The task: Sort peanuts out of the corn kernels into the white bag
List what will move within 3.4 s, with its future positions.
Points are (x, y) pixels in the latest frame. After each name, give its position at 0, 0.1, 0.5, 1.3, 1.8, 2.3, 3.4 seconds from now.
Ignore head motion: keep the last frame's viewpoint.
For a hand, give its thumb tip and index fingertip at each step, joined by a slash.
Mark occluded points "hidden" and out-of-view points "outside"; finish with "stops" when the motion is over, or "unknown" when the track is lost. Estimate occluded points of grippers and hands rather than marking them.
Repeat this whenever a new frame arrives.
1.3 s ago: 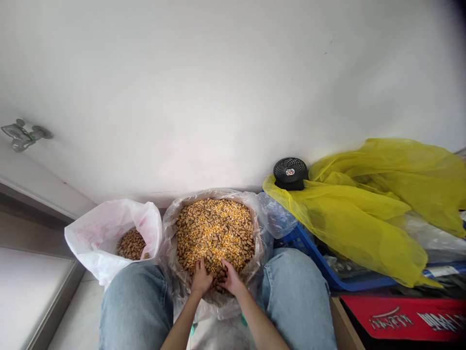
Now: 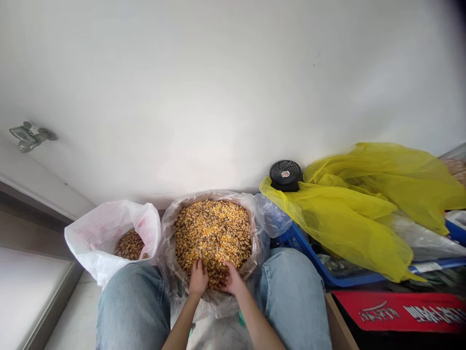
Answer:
handful of corn kernels and peanuts: (216, 278) (216, 279) (216, 277) (213, 250) hidden hidden hidden
left hand: (203, 270)/(201, 260) (203, 269)/(201, 260) (204, 270)/(202, 261) (205, 260)/(203, 254) (201, 261)/(201, 256) (204, 252)/(206, 247) (215, 226)/(215, 221)
right hand: (226, 261)/(221, 268) (226, 263)/(221, 268) (227, 261)/(220, 265) (224, 242)/(220, 242) (228, 263)/(225, 260) (225, 286)/(219, 281) (229, 219)/(228, 219)

